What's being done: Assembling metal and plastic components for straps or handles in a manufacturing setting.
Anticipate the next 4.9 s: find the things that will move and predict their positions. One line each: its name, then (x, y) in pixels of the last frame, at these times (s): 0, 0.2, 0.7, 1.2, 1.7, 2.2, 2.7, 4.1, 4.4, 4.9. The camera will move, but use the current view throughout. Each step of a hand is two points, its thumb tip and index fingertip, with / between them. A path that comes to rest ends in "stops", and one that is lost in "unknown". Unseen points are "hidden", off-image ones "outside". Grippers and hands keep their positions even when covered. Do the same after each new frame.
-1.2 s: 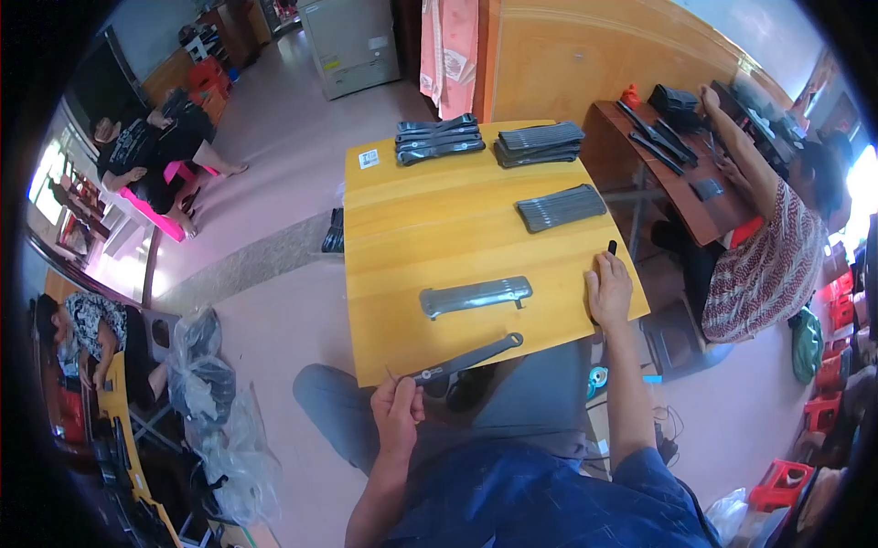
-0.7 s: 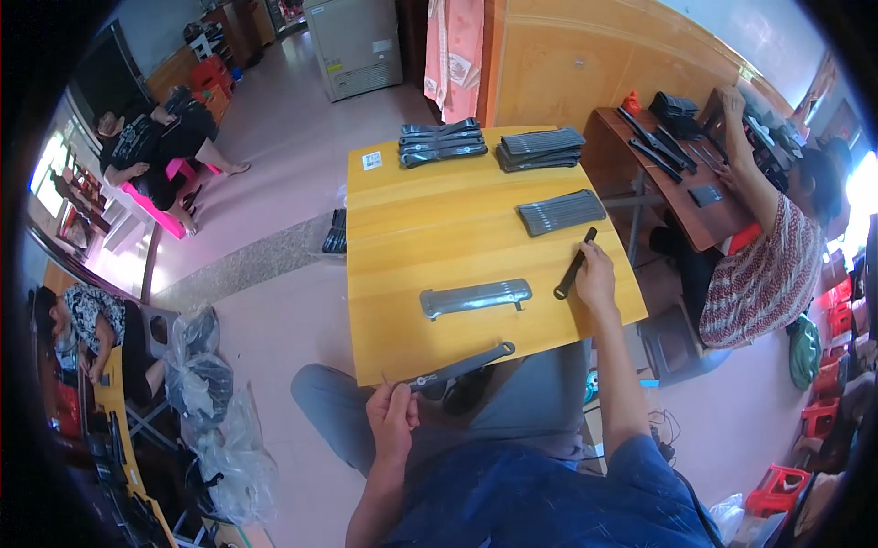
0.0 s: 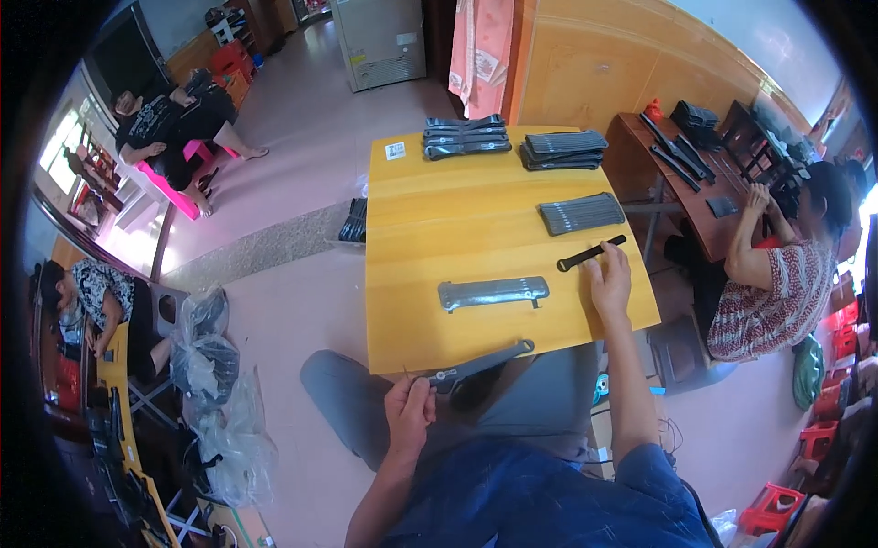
gray plastic-wrapped strap: (479, 364) (480, 342) (514, 356) (495, 367) (498, 341) stops
left hand: (422, 378)/(433, 389) (424, 372)/(435, 381) (490, 414)/(485, 398) (479, 367)/(478, 350) (454, 354)/(452, 345) (437, 363)/(438, 342) (455, 374)/(457, 352) (453, 362)/(444, 344) (451, 363)/(436, 346) (450, 367)/(438, 348)
right hand: (593, 259)/(605, 243) (573, 290)/(568, 284) (535, 299)/(520, 299) (482, 352)/(473, 369) (482, 346)/(476, 341) (470, 344)/(467, 337) (474, 347)/(470, 340) stops

